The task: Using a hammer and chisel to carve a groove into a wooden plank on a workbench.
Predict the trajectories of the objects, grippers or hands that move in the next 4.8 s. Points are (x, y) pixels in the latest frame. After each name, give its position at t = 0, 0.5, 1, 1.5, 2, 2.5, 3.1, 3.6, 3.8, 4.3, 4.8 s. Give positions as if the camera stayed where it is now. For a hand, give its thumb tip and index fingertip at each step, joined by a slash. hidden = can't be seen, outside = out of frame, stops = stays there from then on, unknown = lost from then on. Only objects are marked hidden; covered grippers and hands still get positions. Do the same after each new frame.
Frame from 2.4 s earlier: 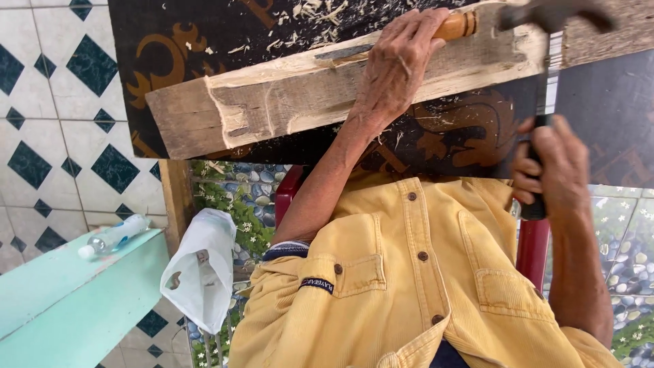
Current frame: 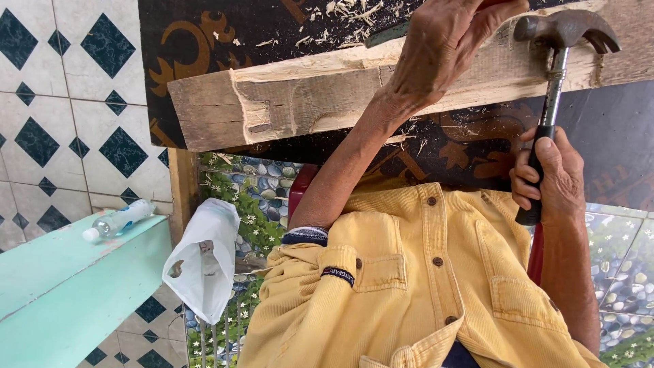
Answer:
claw hammer with black grip: (553, 94) (554, 93) (554, 94) (631, 96) (641, 101) (573, 100) (620, 103) (633, 91) (567, 106) (615, 99) (586, 98)
chisel with wooden handle: hidden (439, 23) (436, 27) (448, 36) (444, 45) (437, 44) (436, 44) (433, 46) (431, 47) stops
right hand: (543, 135)/(527, 141) (544, 134)/(527, 139) (545, 135)/(528, 141) (607, 138)/(580, 141) (603, 143)/(583, 147) (571, 147)/(553, 152) (599, 154)/(576, 154) (596, 137)/(576, 142) (559, 149)/(542, 154) (595, 142)/(574, 147) (568, 139)/(552, 145)

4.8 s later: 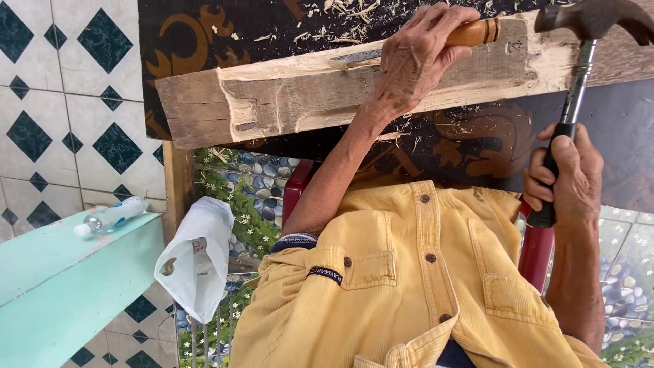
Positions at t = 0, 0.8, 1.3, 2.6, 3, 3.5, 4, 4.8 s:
claw hammer with black grip: (574, 94) (554, 96) (552, 96) (591, 93) (597, 94) (571, 86) (528, 92) (520, 92)
chisel with wooden handle: (421, 45) (426, 32) (424, 48) (407, 49) (407, 48) (406, 44) (409, 43) (404, 46)
left hand: (470, 49)/(469, 16) (458, 41)/outside (471, 54)/(472, 16) (456, 49)/(456, 23) (456, 48)/(455, 20) (458, 46)/(455, 21) (459, 47)/(456, 20) (454, 49)/(450, 21)
right hand: (557, 134)/(541, 141) (544, 134)/(528, 139) (542, 133)/(526, 139) (570, 128)/(548, 135) (576, 130)/(553, 134) (539, 128)/(528, 134) (531, 129)/(518, 137) (522, 126)/(512, 135)

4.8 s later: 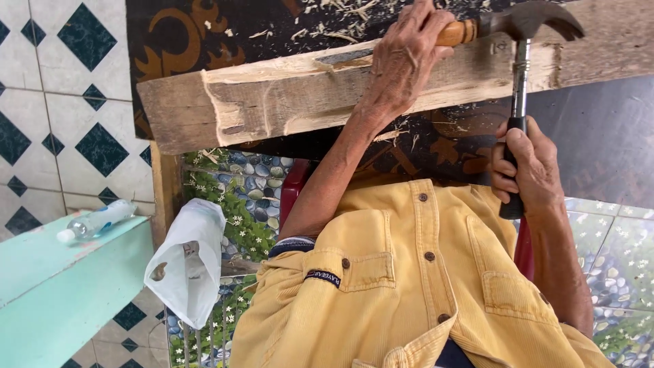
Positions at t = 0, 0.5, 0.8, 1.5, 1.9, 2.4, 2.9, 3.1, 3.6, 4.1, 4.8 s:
claw hammer with black grip: (519, 92) (517, 92) (514, 92) (515, 86) (516, 85) (513, 85) (514, 87) (514, 87) (516, 85) (515, 84) (551, 76)
chisel with wooden handle: (401, 46) (396, 47) (400, 48) (383, 24) (418, 44) (413, 30) (410, 49) (401, 32) (404, 17) (405, 28) (404, 39)
left hand: (451, 49)/(447, 21) (450, 51)/(445, 18) (452, 47)/(449, 15) (432, 14)/outside (477, 50)/(478, 9) (472, 22)/outside (463, 46)/(461, 12) (456, 20)/outside (472, 2)/outside (468, 9)/outside (453, 29)/outside
right hand: (521, 126)/(511, 135) (512, 125)/(497, 134) (507, 126)/(492, 132) (508, 123)/(496, 131) (509, 122)/(496, 130) (506, 122)/(494, 129) (507, 122)/(495, 130) (508, 123)/(494, 131) (508, 122)/(495, 128) (509, 123)/(495, 128) (542, 114)/(523, 120)

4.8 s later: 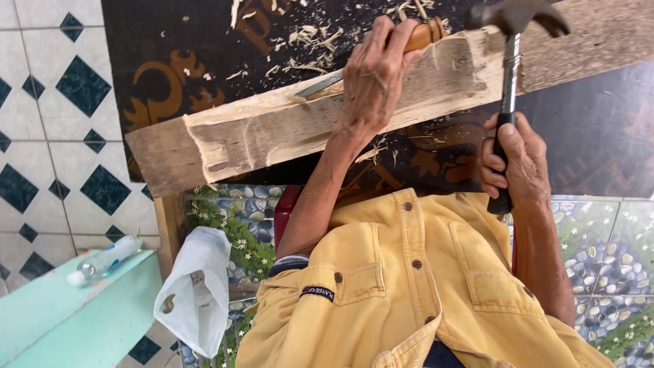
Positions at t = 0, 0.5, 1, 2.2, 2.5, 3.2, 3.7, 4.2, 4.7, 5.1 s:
claw hammer with black grip: (508, 88) (529, 83) (492, 87) (483, 86) (484, 82) (481, 82) (520, 79) (507, 84) (486, 94) (481, 91)
chisel with wooden handle: (371, 62) (364, 65) (358, 63) (384, 52) (384, 54) (379, 56) (368, 63) (362, 65) (359, 65) (363, 62)
left hand: (417, 49)/(408, 23) (414, 52)/(401, 24) (410, 52)/(397, 26) (430, 55)/(408, 18) (435, 52)/(418, 15) (430, 46)/(410, 13) (419, 54)/(407, 23) (410, 53)/(399, 24) (407, 57)/(396, 28) (413, 53)/(402, 28)
right hand: (504, 124)/(490, 130) (515, 119)/(503, 127) (490, 124)/(478, 133) (477, 117)/(473, 125) (478, 116)/(473, 123) (475, 115)/(472, 122) (513, 115)/(496, 122) (500, 126)/(485, 133) (490, 128)/(476, 138) (482, 124)/(474, 134)

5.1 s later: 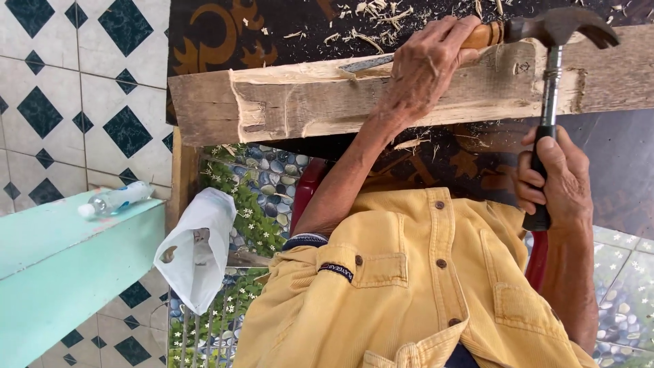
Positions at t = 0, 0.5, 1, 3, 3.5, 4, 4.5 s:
claw hammer with black grip: (549, 100) (548, 97) (551, 98) (548, 92) (550, 91) (579, 83) (597, 83)
chisel with wooden handle: (423, 51) (430, 48) (421, 37) hidden (438, 53) (429, 56) (430, 57)
left hand: (477, 52)/(474, 23) (481, 51)/(478, 16) (452, 48)/(442, 3) unknown
right hand: (542, 135)/(529, 144) (539, 132)/(525, 140) (540, 130)/(527, 140) (534, 125)/(524, 134) (541, 125)/(527, 133) (570, 122)/(549, 130) (573, 120)/(554, 128)

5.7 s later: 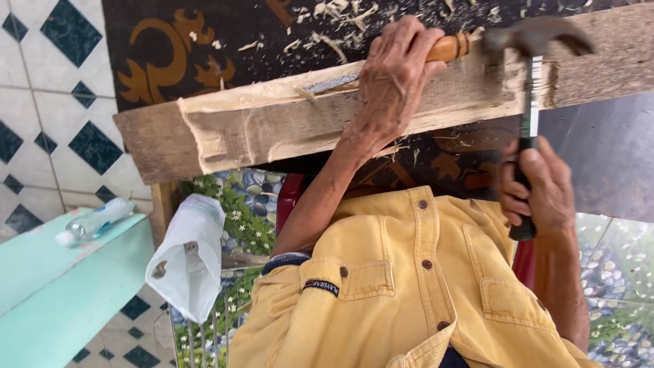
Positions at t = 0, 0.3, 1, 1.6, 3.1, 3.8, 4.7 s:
claw hammer with black grip: (530, 110) (519, 109) (530, 105) (552, 100) (550, 112) (577, 110) (604, 120)
chisel with wooden handle: (390, 66) (391, 62) (393, 62) (389, 63) (377, 63) (414, 54) (414, 54)
left hand: (441, 63)/(435, 33) (441, 61)/(436, 27) (445, 60)/(437, 31) (444, 63)/(434, 37) (429, 55)/(420, 36) (465, 57)/(461, 34) (465, 51)/(464, 24)
right hand: (531, 151)/(507, 155) (524, 149)/(507, 155) (524, 149)/(506, 151) (540, 151)/(517, 150) (542, 148)/(521, 150) (558, 144)/(539, 146) (567, 154)/(549, 162)

